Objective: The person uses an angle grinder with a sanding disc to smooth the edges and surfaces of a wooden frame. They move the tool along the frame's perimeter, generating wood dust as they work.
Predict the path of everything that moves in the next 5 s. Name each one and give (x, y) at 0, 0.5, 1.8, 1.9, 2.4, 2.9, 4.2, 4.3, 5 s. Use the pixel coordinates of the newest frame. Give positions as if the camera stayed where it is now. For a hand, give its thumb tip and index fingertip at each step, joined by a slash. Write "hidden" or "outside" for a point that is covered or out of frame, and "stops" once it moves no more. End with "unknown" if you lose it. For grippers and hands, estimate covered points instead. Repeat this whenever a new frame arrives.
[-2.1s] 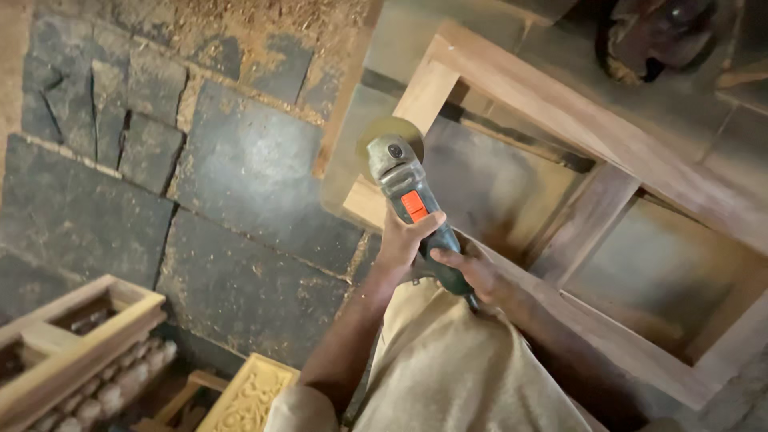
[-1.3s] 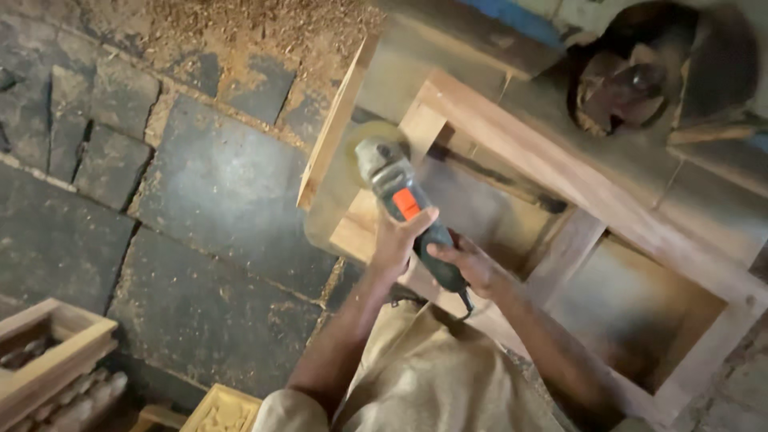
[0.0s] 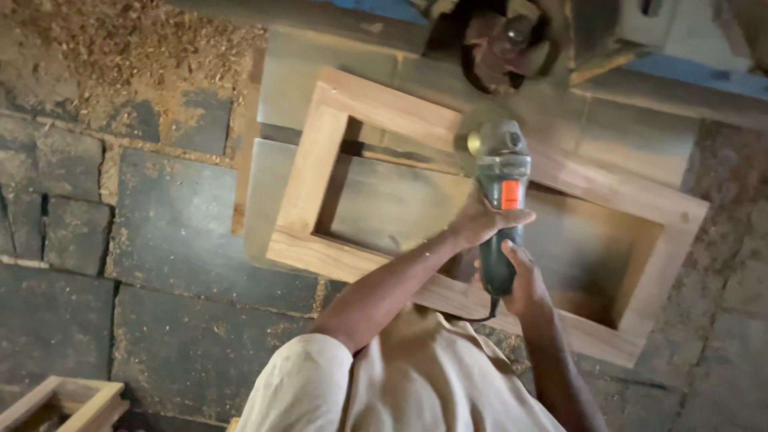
angle grinder with orange switch and sanding disc: (504, 196) (545, 203) (389, 194) (382, 208) (376, 241) (446, 226) (501, 238) (513, 236) (371, 197)
left hand: (528, 215)/(511, 175) (571, 227)/(562, 195) (410, 193)/(374, 175) (405, 206)/(369, 184) (395, 236)/(364, 230) (468, 227)/(421, 210) (528, 250)/(487, 209) (539, 252)/(502, 215) (391, 192)/(357, 183)
right hand: (508, 243)/(491, 247) (541, 249)/(513, 250) (423, 231)/(416, 244) (419, 245)/(413, 255) (414, 270)/(411, 273) (475, 257)/(463, 257) (523, 277)/(504, 285) (530, 279)/(508, 283) (411, 228)/(406, 236)

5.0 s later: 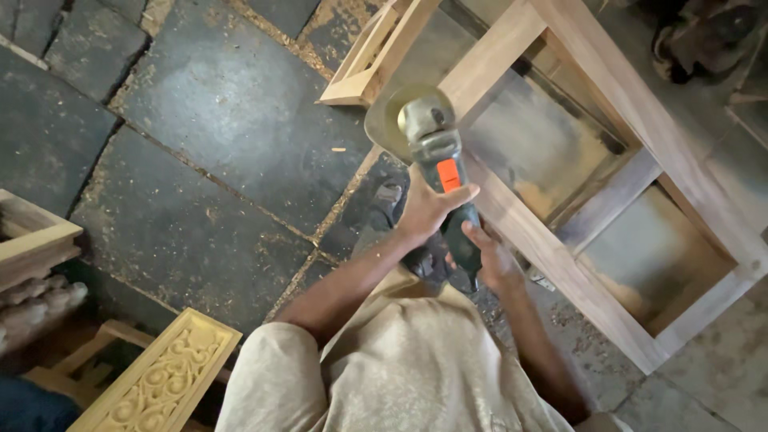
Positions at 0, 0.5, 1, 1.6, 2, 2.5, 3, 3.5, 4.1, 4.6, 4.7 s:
angle grinder with orange switch and sanding disc: (445, 175) (455, 196) (461, 225) (481, 260) (534, 318) (590, 373) (426, 213) (483, 105) (523, 146) (457, 172) (448, 175)
left hand: (475, 186)/(441, 156) (482, 211)/(455, 181) (485, 244)/(457, 203) (503, 286)/(480, 239) (561, 353)/(540, 299) (601, 407)/(601, 369) (450, 235)/(431, 194) (509, 127)/(502, 108) (551, 173)/(520, 122) (484, 194)/(461, 156) (474, 196)/(452, 162)
right hand: (468, 224)/(456, 225) (477, 242)/(463, 243) (477, 272)/(460, 271) (480, 306)/(470, 291) (524, 361)/(511, 343) (565, 404)/(534, 382) (430, 269)/(431, 244) (473, 173)/(459, 174) (516, 213)/(492, 203) (459, 234)/(445, 225) (451, 234)/(437, 227)

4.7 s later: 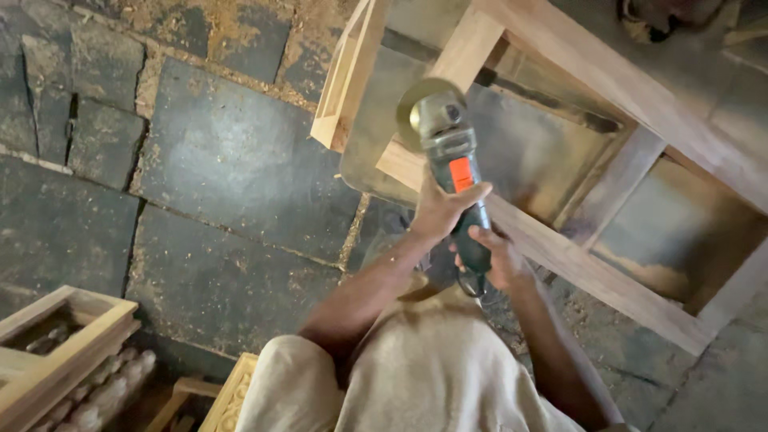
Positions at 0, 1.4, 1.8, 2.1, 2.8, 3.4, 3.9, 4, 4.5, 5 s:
angle grinder with orange switch and sanding disc: (457, 174) (453, 150) (505, 74) (531, 87) (434, 177) (417, 198) (466, 219) (477, 225) (555, 268) (620, 291)
left hand: (486, 188)/(457, 161) (485, 157)/(460, 132) (538, 82)/(520, 72) (564, 101)/(528, 73) (462, 187)/(433, 157) (440, 209)/(415, 188) (491, 238)/(466, 205) (501, 244)/(471, 211) (583, 296)/(553, 253) (645, 324)/(648, 274)
right hand: (474, 228)/(460, 224) (475, 203)/(463, 195) (517, 134)/(498, 143) (541, 148)/(514, 155) (463, 228)/(447, 226) (446, 246)/(432, 247) (481, 269)/(466, 263) (487, 275)/(473, 267) (549, 319)/(533, 306) (591, 330)/(562, 314)

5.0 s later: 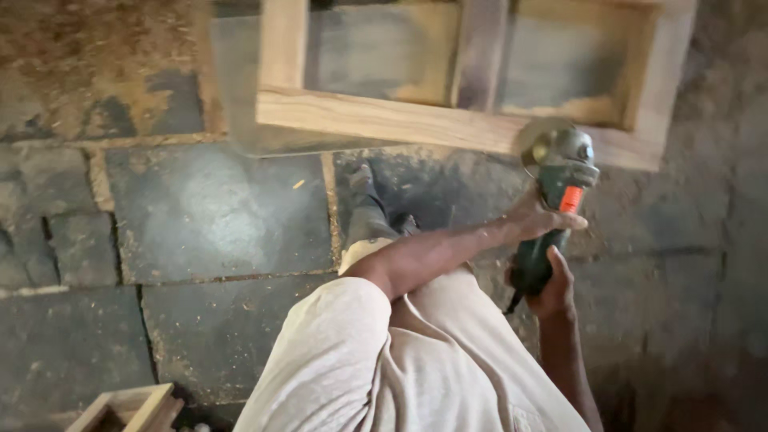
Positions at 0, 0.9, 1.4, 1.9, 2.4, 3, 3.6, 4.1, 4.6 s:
angle grinder with orange switch and sanding disc: (560, 200) (289, 127) (327, 20) (397, 21) (513, 72) (403, 36) (322, 37) (322, 82) (300, 135)
left hand: (585, 222)/(574, 174) (308, 126)/(297, 115) (350, 23)/(333, 12) (421, 31)/(405, 12) (538, 93)/(530, 70) (425, 47)/(411, 26) (345, 44)/(336, 34) (344, 88)/(334, 78) (322, 134)/(310, 124)
right hand: (556, 249)/(527, 246) (333, 173)/(334, 166) (361, 82)/(359, 87) (416, 86)/(409, 92) (512, 137)/(485, 140) (417, 100)/(404, 108) (351, 98)/(349, 109) (353, 136)/(351, 143) (335, 175)/(334, 175)

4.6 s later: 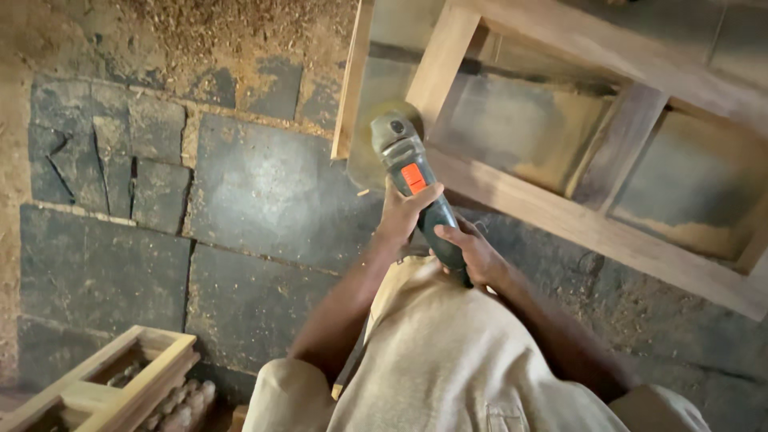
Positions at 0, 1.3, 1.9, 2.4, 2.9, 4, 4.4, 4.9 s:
angle grinder with orange switch and sanding disc: (413, 179) (478, 180) (509, 50) (514, 80) (472, 142) outside (472, 33) (440, 158)
left hand: (440, 187)/(425, 169) (508, 184)/(469, 157) (543, 46)/(521, 36) (546, 78)/(501, 60) (500, 140)/(469, 126) outside (505, 25)/(485, 22) (468, 157)/(440, 144)
right hand: (440, 226)/(431, 220) (507, 224)/(496, 216) (533, 93)/(518, 111) (541, 124)/(518, 140) (502, 183)/(490, 188) (532, 32)/(510, 57) (500, 81)/(485, 104) (470, 197)/(459, 191)

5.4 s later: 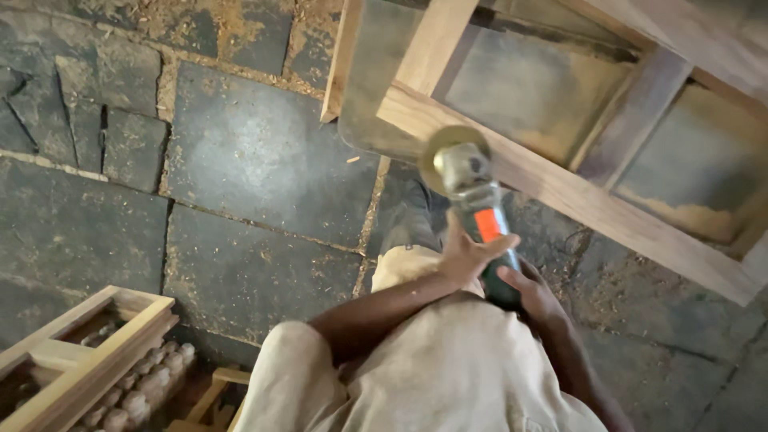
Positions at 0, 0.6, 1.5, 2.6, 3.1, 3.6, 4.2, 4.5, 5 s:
angle grinder with orange switch and sanding disc: (484, 224) (632, 305) (626, 284) (476, 226) (587, 271) (706, 296) (647, 277) (674, 292) (678, 298)
wooden frame with middle crossbar: (632, 119) (632, 119) (594, 68) (548, 118) stops
left hand: (513, 238)/(476, 205) (631, 331)/(625, 283) (484, 171)/(478, 111) (512, 245)/(492, 207) (616, 303)/(606, 272) (735, 332)/(719, 301) (666, 311)/(661, 288) (688, 322)/(681, 301) (699, 333)/(678, 307)
right hand: (502, 269)/(492, 260) (593, 340)/(587, 312) (592, 332)/(586, 303) (485, 275)/(477, 248) (577, 318)/(562, 297) (677, 332)/(654, 312) (626, 320)/(604, 299) (656, 331)/(630, 312) (659, 340)/(634, 318)

